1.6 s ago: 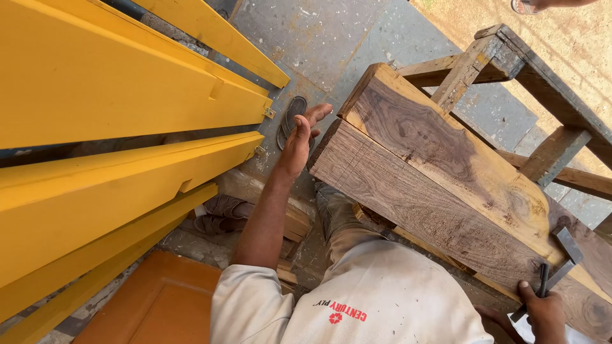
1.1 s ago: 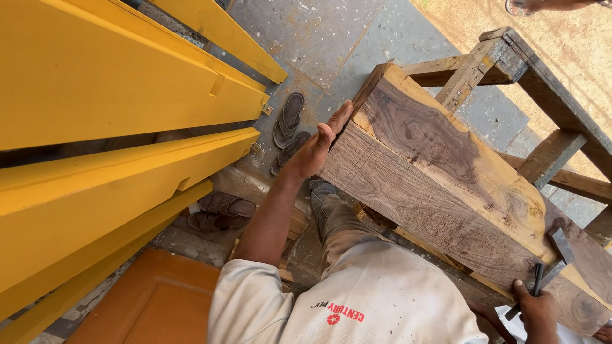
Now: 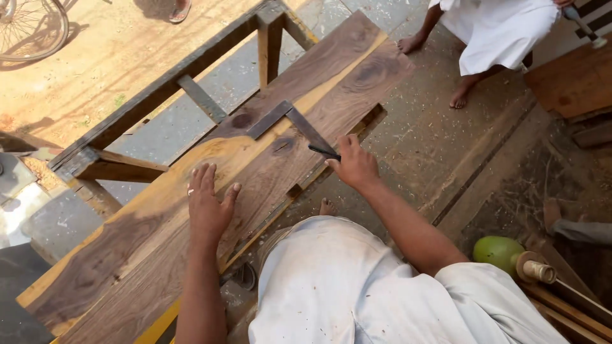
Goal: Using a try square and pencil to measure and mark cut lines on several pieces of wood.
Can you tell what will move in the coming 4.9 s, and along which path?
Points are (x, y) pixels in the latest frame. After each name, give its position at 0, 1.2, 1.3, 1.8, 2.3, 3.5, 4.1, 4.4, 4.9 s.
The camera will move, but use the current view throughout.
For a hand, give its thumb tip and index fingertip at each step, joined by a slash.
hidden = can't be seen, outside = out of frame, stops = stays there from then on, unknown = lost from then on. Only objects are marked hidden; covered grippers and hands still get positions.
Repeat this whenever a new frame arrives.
metal try square: (296, 119) (282, 127) (282, 126) (275, 117) (270, 109) (350, 43) stops
black pen with blue end: (324, 152) (356, 174) (413, 171) (534, 207) outside (477, 27) (443, 8) (393, 10) (377, 20)
left hand: (236, 185)/(210, 165) (235, 116)/(214, 109) unknown
right hand: (327, 163)/(343, 145) (362, 184)/(357, 178) (409, 175)/(402, 168) unknown

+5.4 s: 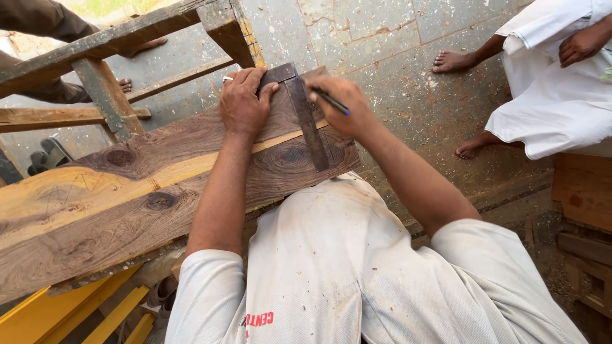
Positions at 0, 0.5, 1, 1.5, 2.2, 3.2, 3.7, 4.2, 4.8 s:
metal try square: (303, 110) (305, 109) (307, 107) (307, 109) (308, 107) (305, 100) (301, 92) (298, 84) (305, 93)
black pen with blue end: (331, 100) (382, 134) (380, 135) (333, 87) (334, 84) (490, 267) outside outside (356, 295)
right hand: (313, 92)/(309, 90) (362, 128)/(363, 120) (358, 128)/(361, 122) (317, 82)/(316, 73) (321, 101)/(322, 102) (496, 251)/(500, 241) outside outside (351, 288)/(352, 290)

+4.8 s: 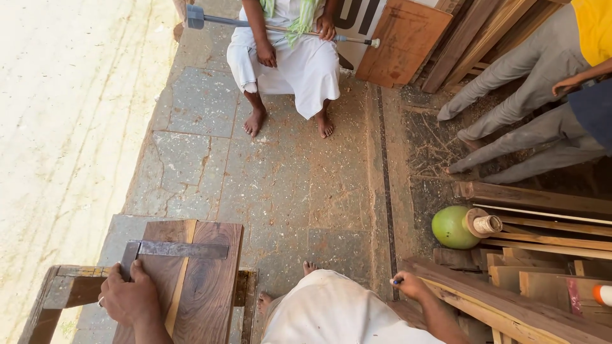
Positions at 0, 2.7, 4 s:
metal try square: (170, 249) (334, 151) outside
black pen with blue end: (397, 281) outside outside
left hand: (137, 264)/(117, 271) (346, 155)/(342, 160) outside
right hand: (388, 283)/(392, 282) outside outside

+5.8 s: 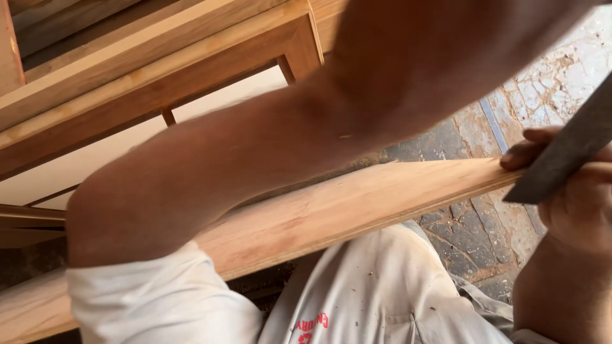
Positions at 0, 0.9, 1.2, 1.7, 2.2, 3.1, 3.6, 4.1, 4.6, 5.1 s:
metal try square: (574, 143) (579, 102) (581, 87) (591, 84) outside (601, 73) outside (611, 65) (598, 62) (605, 67)
black pen with blue end: hidden hidden outside outside outside (608, 195) outside (599, 174) (586, 166) (594, 168)
printed plywood sheet: (316, 218) (347, 215) (359, 214) (345, 218) (340, 228) (407, 217) (363, 224) (416, 194) stops

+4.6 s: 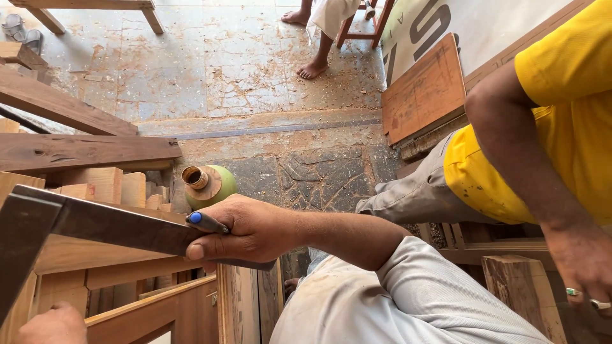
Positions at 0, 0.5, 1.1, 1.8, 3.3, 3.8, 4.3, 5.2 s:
metal try square: (105, 225) (111, 221) (204, 156) (141, 223) (283, 165) (299, 109) (306, 87) outside
black pen with blue end: (208, 224) (211, 219) (273, 166) hidden (304, 170) (305, 110) (312, 89) outside
printed plywood sheet: (228, 304) (231, 304) outside outside (110, 289) (110, 289) hidden hidden
left hand: (52, 308)/(38, 306) (67, 331)/(49, 303) (74, 337)/(36, 311) outside unknown
right hand: (192, 255)/(203, 253) (196, 252)/(206, 250) (246, 184)/(231, 186) (97, 205)/(108, 209) (304, 180)/(309, 185) (314, 116)/(316, 118) (317, 92)/(323, 97) outside

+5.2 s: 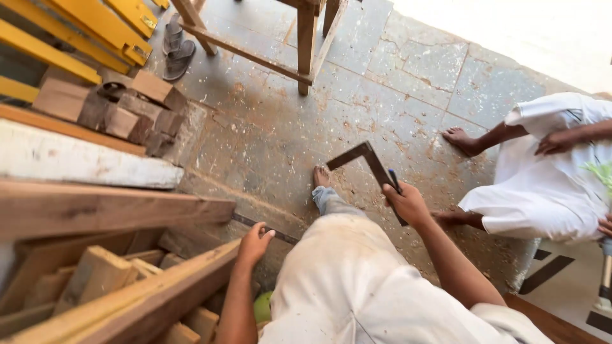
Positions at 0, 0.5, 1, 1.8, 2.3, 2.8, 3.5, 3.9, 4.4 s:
metal try square: (375, 167) (262, 53) outside outside outside outside outside outside outside
black pen with blue end: (395, 182) (291, 67) outside outside outside outside outside outside outside
left hand: (273, 233)/(263, 223) (250, 64)/(241, 52) outside outside outside outside outside outside outside
right hand: (385, 187)/(388, 196) (291, 69)/(299, 73) outside outside outside outside outside outside outside

